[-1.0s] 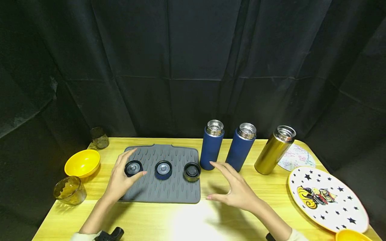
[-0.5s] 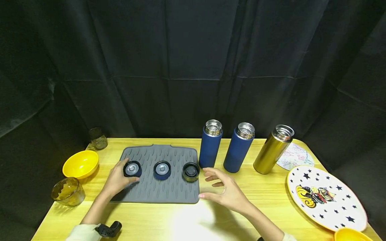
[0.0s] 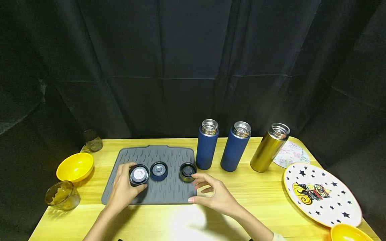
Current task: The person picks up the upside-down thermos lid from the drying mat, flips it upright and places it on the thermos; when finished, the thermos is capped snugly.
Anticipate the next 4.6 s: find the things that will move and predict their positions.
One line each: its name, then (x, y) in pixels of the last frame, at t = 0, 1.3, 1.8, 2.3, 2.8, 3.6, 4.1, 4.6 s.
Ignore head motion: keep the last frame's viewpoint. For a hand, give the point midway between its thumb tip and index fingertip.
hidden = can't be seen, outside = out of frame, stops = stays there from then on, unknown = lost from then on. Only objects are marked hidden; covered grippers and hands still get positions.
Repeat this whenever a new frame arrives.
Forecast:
blue lid with steel top: (139, 175) (189, 194) (186, 197) (188, 190) (186, 161) (211, 161) (224, 161) (222, 163)
blue thermos bottle: (206, 145) (206, 145) (206, 145) (206, 145) (206, 145) (217, 184) (215, 187) (214, 188)
left hand: (151, 172) (194, 186) (200, 192) (200, 186) (197, 159) (221, 159) (233, 160) (231, 162)
right hand: (198, 183) (195, 191) (197, 197) (207, 172) (213, 132) (220, 168) stops

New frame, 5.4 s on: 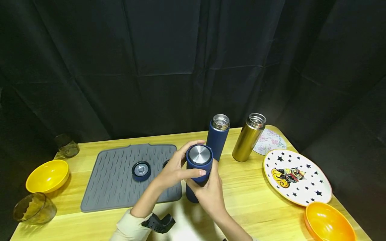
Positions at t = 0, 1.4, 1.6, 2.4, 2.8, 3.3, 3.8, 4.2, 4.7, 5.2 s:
blue lid with steel top: (199, 158) (201, 158) (200, 158) (201, 158) (201, 158) (201, 158) (200, 158) (200, 159) (199, 159) (190, 123)
blue thermos bottle: (196, 181) (197, 182) (197, 182) (197, 182) (197, 183) (197, 182) (197, 183) (196, 183) (195, 182) (189, 143)
left hand: (212, 153) (209, 153) (209, 154) (209, 153) (211, 155) (208, 152) (211, 155) (213, 158) (213, 158) (154, 153)
right hand: (203, 165) (203, 164) (203, 165) (203, 164) (203, 165) (203, 164) (203, 164) (201, 166) (200, 163) (195, 130)

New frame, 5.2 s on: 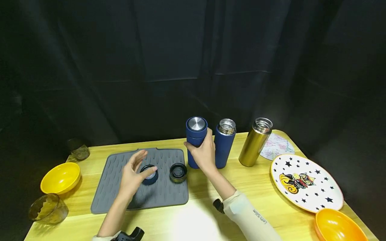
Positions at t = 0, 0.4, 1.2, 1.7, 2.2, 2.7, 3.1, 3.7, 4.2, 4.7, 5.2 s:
blue lid with black display top: (150, 175) (148, 174) (167, 187) (178, 193) (184, 189) (186, 190) (184, 175) (184, 165) (204, 165) (216, 162) (216, 162)
blue thermos bottle: (224, 144) (224, 144) (224, 144) (224, 144) (224, 144) (224, 144) (224, 144) (219, 162) (214, 182) (211, 186) (211, 186)
left hand: (161, 156) (157, 166) (179, 182) (192, 189) (193, 185) (202, 186) (199, 172) (198, 162) (217, 161) (228, 159) (226, 158)
right hand: (201, 134) (201, 131) (184, 179) (186, 188) (196, 188) (201, 193) (229, 140) (223, 150) (216, 171) stops

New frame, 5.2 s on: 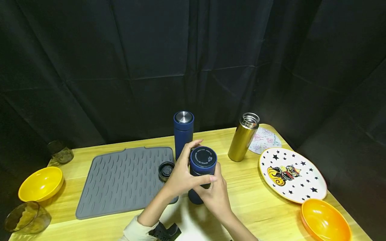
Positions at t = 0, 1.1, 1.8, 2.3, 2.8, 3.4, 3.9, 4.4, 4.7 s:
blue lid with black display top: (203, 160) (203, 160) (203, 160) (202, 161) (202, 160) (200, 161) (204, 151) (213, 119) (213, 119)
blue thermos bottle: (199, 184) (199, 184) (199, 184) (199, 184) (198, 184) (197, 184) (199, 175) (208, 140) (208, 141)
left hand: (214, 155) (210, 156) (210, 154) (210, 154) (211, 156) (215, 161) (204, 155) (170, 162) (175, 164)
right hand: (205, 168) (205, 168) (204, 168) (204, 169) (204, 169) (202, 169) (206, 156) (214, 127) (215, 128)

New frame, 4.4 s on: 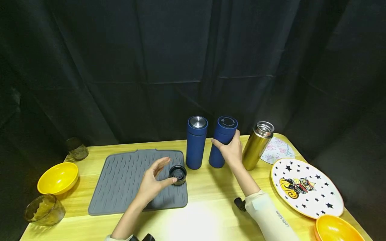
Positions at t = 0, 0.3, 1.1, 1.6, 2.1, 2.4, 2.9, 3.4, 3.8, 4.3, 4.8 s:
gold thermos lid: (178, 175) (178, 175) (184, 195) (185, 198) (183, 194) (181, 189) (181, 188) (195, 175) (216, 169) stops
gold thermos bottle: (256, 146) (256, 146) (256, 146) (256, 146) (256, 146) (256, 146) (252, 151) (216, 185) (209, 193) stops
left hand: (181, 165) (186, 167) (194, 192) (196, 191) (198, 192) (197, 185) (197, 182) (208, 171) (227, 167) stops
right hand: (226, 133) (227, 134) (193, 190) (200, 196) (206, 186) (259, 145) (258, 138) (219, 170) (215, 178) stops

